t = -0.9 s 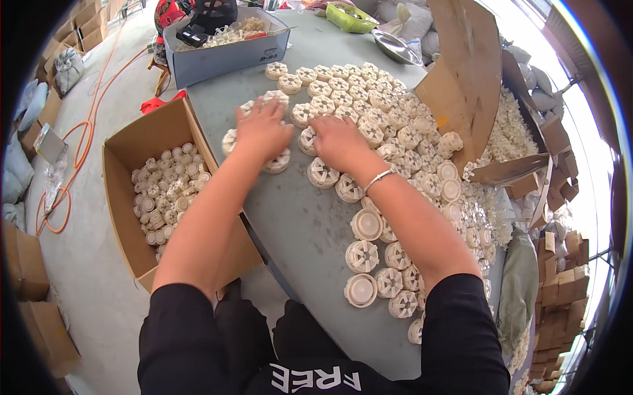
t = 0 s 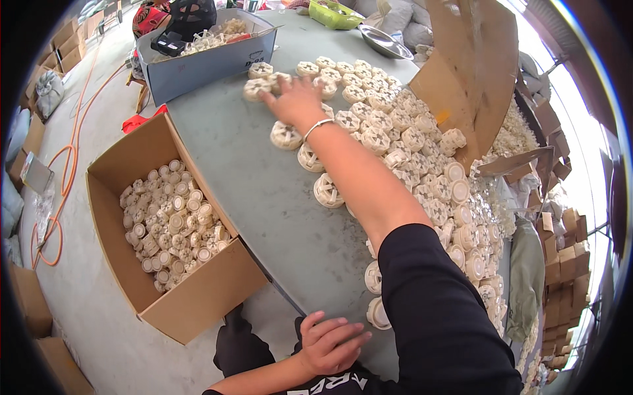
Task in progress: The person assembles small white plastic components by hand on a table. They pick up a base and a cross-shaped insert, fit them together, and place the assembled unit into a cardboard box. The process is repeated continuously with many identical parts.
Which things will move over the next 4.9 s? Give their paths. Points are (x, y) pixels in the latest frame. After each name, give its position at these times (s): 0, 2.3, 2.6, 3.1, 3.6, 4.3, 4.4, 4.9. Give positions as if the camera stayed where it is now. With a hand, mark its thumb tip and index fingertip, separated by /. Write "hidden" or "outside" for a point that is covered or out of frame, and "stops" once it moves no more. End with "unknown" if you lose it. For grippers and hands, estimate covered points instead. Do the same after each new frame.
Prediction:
white round plastic part, smooth face: (384, 242) (384, 242) (384, 242) (384, 242) (384, 242) (384, 242) (384, 242) (368, 235)
white round plastic part with ribbed insert: hidden (362, 209) (362, 209) (362, 209) (362, 209) (362, 209) (362, 209) (344, 192)
left hand: (353, 342)/(366, 336) (260, 270)/(238, 251) (253, 250)/(237, 241) (229, 248)/(218, 242) (357, 196)/(346, 155) (185, 140)/(166, 119) (258, 147)/(250, 113) (359, 252)/(375, 224)
right hand: (260, 95)/(280, 74) (288, 85)/(296, 69) (236, 109)/(241, 71) (190, 171)/(197, 103) outside (192, 329)/(195, 324) (195, 331)/(199, 327) (201, 343)/(208, 338)

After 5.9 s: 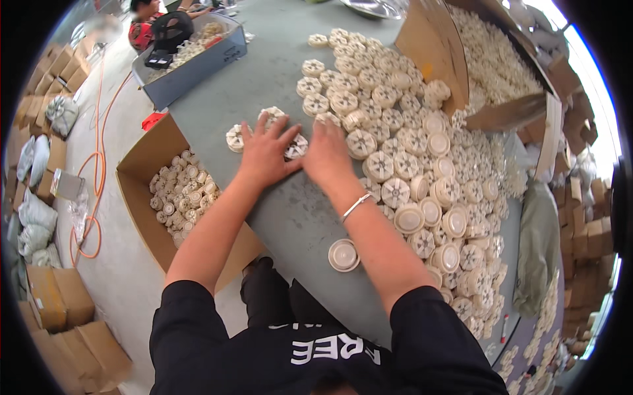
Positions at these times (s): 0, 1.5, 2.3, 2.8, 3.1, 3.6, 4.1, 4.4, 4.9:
white round plastic part with ribbed insert: (295, 147) (255, 166) hidden hidden hidden hidden hidden hidden hidden
left hand: (298, 158)/(295, 125) (272, 183)/(225, 131) (195, 167)/(165, 141) (291, 186)/(253, 131) (306, 180)/(280, 124) (292, 163)/(259, 113) (161, 175)/(129, 176) (306, 219)/(284, 155) (340, 203)/(329, 146)
right hand: (307, 145)/(313, 127) (251, 108)/(255, 91) (193, 156)/(186, 124) (310, 117)/(329, 103) (308, 98)/(311, 84) (275, 112)/(279, 99) (170, 138)/(177, 120) (370, 183)/(354, 141) (360, 196)/(339, 141)

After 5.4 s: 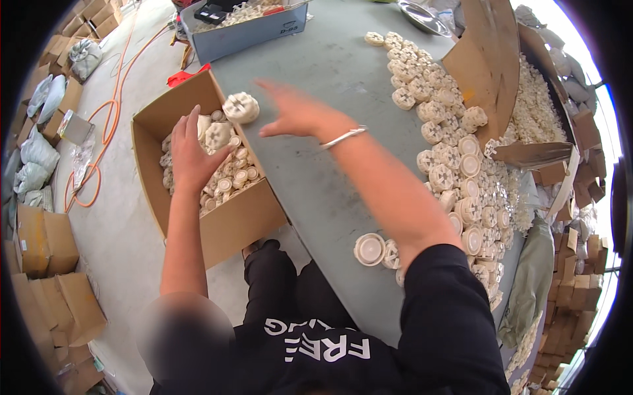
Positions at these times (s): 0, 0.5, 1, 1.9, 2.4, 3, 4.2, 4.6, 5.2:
white round plastic part, smooth face: (370, 249) (370, 249) (326, 172) (297, 120) (292, 125) hidden hidden hidden hidden
left hand: (228, 148)/(203, 109) (386, 273)/(391, 207) (341, 194)/(328, 120) (307, 91)/(303, 68) (366, 148)/(364, 133) (250, 98)/(249, 80) (174, 136)/(168, 114) (341, 184)/(332, 133) (325, 165)/(310, 118)
right hand: (263, 133)/(255, 81) (425, 250)/(431, 191) (371, 191)/(372, 147) (367, 184)/(376, 145) (379, 170)/(390, 153) (420, 248)/(420, 217) (257, 130)/(281, 98) (398, 140)/(411, 129) (394, 188)/(404, 150)

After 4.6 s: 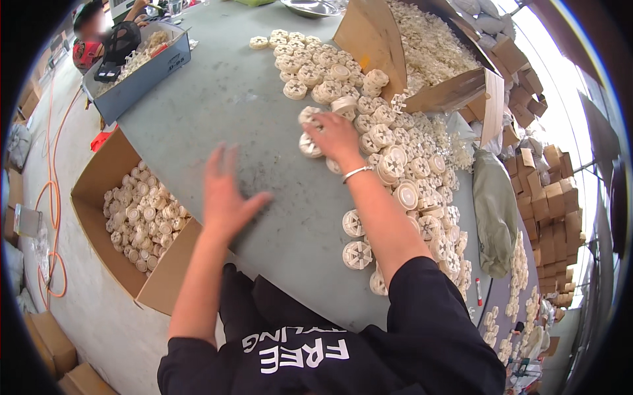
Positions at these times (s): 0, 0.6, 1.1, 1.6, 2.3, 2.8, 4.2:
white round plastic part with ribbed insert: hidden (243, 154) (248, 151) (209, 141) hidden hidden hidden
white round plastic part with ribbed insert: hidden (273, 172) (273, 172) (226, 158) hidden hidden hidden
white round plastic part with ribbed insert: hidden (220, 174) (235, 175) (178, 190) (204, 185) (197, 180) hidden
white round plastic part, smooth face: hidden (277, 99) (277, 99) (277, 99) (277, 99) (211, 164) hidden
left hand: (258, 191)/(233, 147) (238, 178)/(210, 140) (258, 197)/(237, 143) (187, 192)/(175, 167) (205, 180)/(208, 172) (214, 173)/(196, 160) (213, 135)/(192, 112)
right hand: (303, 130)/(316, 115) (309, 177)/(310, 138) (294, 215)/(295, 149) (238, 185)/(231, 131) (270, 87)/(275, 67) (242, 99)/(254, 78) (340, 83)/(357, 78)

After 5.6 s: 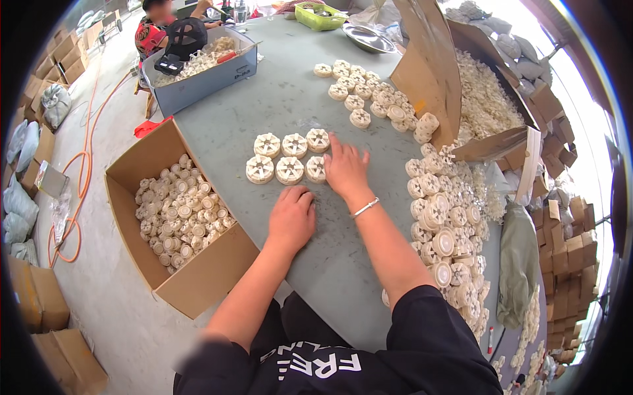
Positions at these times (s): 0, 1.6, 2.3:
left hand: (312, 207)/(314, 198) (291, 192)/(263, 148) (179, 160)/(175, 140)
right hand: (329, 159)/(333, 137) (319, 179)/(316, 149) (237, 162)/(234, 139)

